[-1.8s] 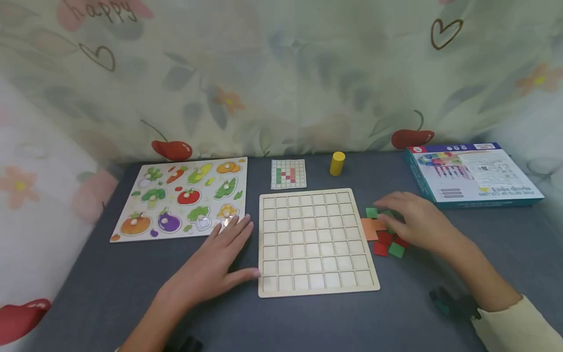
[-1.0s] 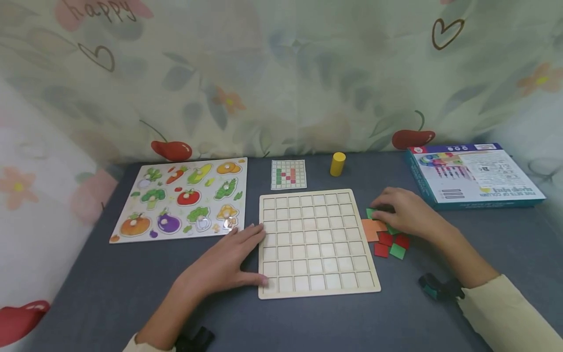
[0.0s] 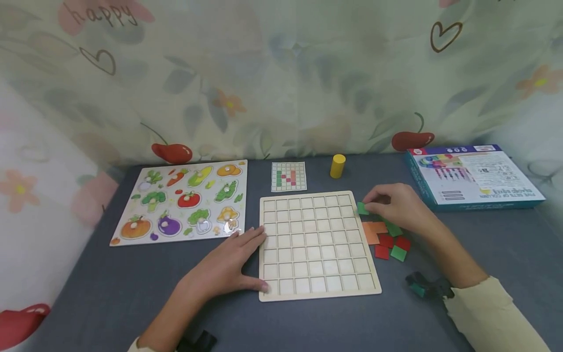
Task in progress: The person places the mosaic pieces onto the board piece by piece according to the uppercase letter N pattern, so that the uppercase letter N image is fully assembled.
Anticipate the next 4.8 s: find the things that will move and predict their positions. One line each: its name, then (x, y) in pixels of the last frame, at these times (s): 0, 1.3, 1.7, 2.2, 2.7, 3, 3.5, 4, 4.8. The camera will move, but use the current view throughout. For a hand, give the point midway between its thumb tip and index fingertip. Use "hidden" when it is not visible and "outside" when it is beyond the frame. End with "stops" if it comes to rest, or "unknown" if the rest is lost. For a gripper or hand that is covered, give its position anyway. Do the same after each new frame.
green square tile: (362, 208) (287, 224) (282, 228) stops
right hand: (362, 205) (288, 219) (283, 223) (290, 229) (350, 218) (380, 213) (390, 214) (391, 211) (379, 205)

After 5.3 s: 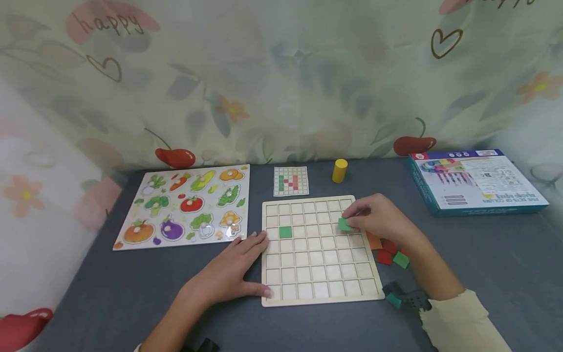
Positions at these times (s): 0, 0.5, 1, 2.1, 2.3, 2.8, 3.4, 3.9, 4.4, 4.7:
green square tile: (345, 225) (310, 234) (288, 243) stops
green square tile: (400, 237) (400, 237) (400, 237) (400, 237) (400, 237) (400, 237) (400, 237) (402, 238) (398, 235) (382, 236)
right hand: (344, 219) (310, 227) (288, 237) (292, 242) (306, 242) (377, 235) (393, 236) (396, 234) (395, 229) (381, 229)

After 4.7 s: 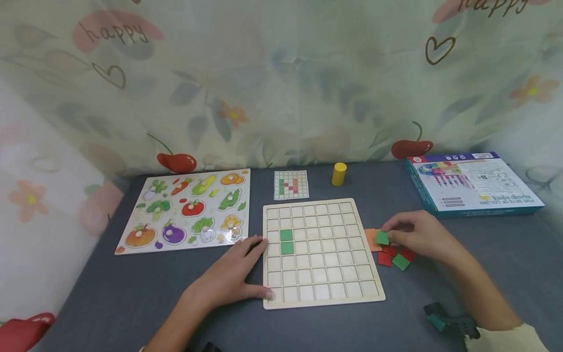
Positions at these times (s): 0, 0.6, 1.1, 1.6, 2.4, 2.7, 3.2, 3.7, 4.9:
green square tile: (382, 238) (339, 246) (317, 252) (293, 259) (287, 262) stops
right hand: (380, 232) (340, 238) (319, 243) (295, 250) (289, 257) (291, 257) (328, 258) (381, 262) (393, 265)

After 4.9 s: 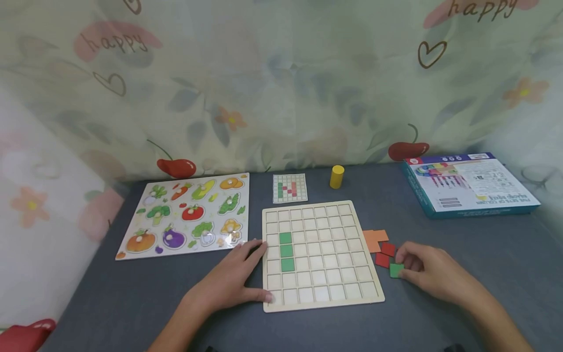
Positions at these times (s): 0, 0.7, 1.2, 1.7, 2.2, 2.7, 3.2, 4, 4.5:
green square tile: (397, 270) (379, 273) (342, 276) (308, 278) (289, 282) (288, 287) (287, 282) stops
right hand: (392, 267) (377, 266) (342, 268) (310, 271) (293, 274) (290, 283) (287, 278) (284, 278) (298, 277)

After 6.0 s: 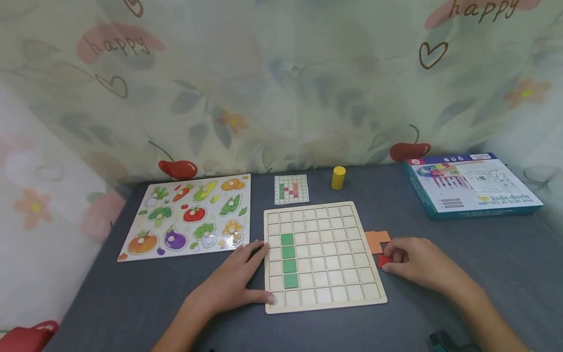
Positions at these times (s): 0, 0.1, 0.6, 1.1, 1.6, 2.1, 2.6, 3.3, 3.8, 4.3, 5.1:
red square tile: (384, 261) (383, 261) (383, 262) (374, 259) (349, 249) (321, 247) (302, 249) stops
right hand: (379, 261) (379, 261) (379, 257) (369, 252) (348, 243) (323, 241) (304, 242) (302, 247) (326, 245) (382, 250) (391, 251)

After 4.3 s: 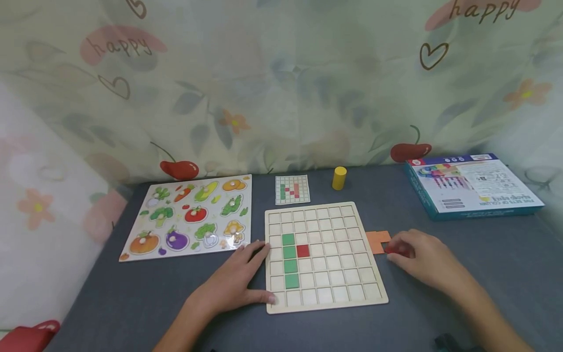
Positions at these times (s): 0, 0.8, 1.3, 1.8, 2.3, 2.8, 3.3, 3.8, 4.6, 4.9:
red square tile: (392, 250) (395, 252) (391, 256) (390, 259) (381, 257) (352, 253) (324, 257) (319, 264) stops
right hand: (383, 251) (392, 251) (389, 253) (387, 254) (377, 252) (352, 248) (324, 252) (319, 257) (344, 257) (393, 251)

